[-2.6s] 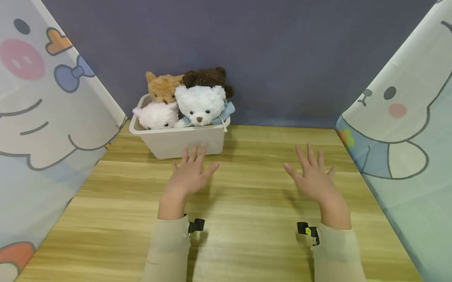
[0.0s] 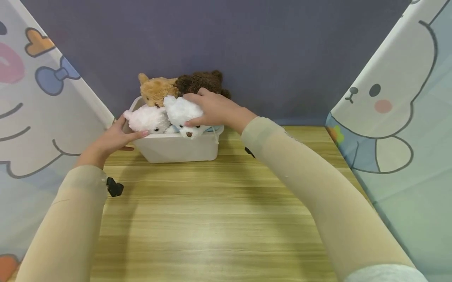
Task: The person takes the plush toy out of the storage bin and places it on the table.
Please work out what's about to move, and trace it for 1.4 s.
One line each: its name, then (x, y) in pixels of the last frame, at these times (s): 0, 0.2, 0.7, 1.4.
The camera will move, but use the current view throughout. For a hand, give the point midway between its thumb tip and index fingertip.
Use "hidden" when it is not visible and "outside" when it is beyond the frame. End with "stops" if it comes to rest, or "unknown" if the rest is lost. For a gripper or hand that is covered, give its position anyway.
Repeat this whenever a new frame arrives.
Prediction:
white teddy bear in blue hoodie: (188, 121) (189, 120) (196, 110) (229, 79)
right hand: (179, 108) (183, 107) (197, 90) (259, 47)

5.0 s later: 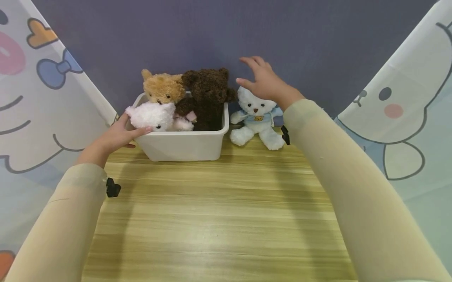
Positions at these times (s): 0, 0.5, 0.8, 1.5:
right hand: (237, 64) (206, 66) (201, 68) (197, 93)

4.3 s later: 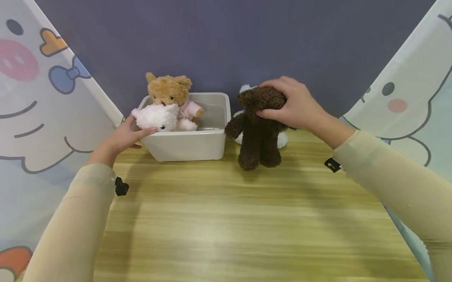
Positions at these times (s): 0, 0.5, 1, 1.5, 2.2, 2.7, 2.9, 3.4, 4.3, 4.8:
dark brown teddy bear: (260, 125) (256, 144) (260, 147) (309, 147) (309, 128) (305, 128) (305, 128) (305, 121) (298, 118) (298, 118)
right hand: (260, 98) (253, 124) (261, 127) (310, 122) (323, 109) (316, 113) (315, 111) (319, 96) (295, 68) (259, 65)

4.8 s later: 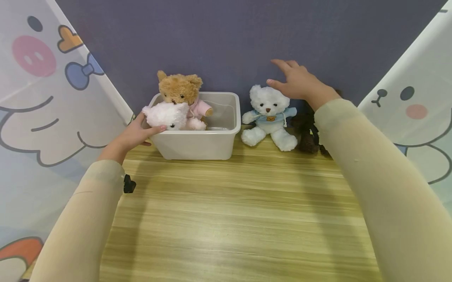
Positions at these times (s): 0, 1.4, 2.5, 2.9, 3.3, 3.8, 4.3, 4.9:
pale pink fluffy plush toy: (168, 117) (168, 117) (161, 117) (160, 117) (160, 116) (160, 118) (159, 118) (163, 112)
right hand: (272, 65) (202, 97) (155, 115) (147, 113) (147, 113) (145, 114) (145, 114) (148, 105)

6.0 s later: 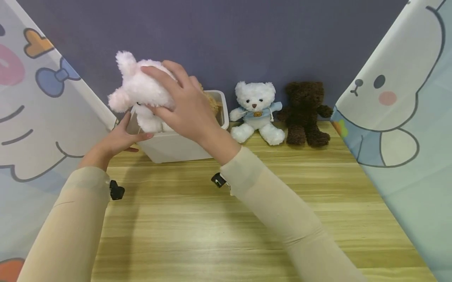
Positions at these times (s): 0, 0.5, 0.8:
pale pink fluffy plush toy: (146, 92) (180, 95) (208, 96)
right hand: (140, 83) (190, 98) (231, 100)

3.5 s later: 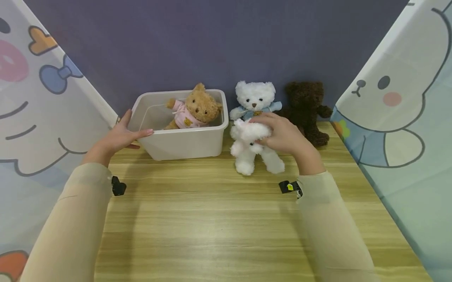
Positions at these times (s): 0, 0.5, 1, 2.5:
pale pink fluffy plush toy: (254, 146) (258, 135) (257, 135) (253, 133)
right hand: (254, 131) (258, 115) (256, 114) (212, 83)

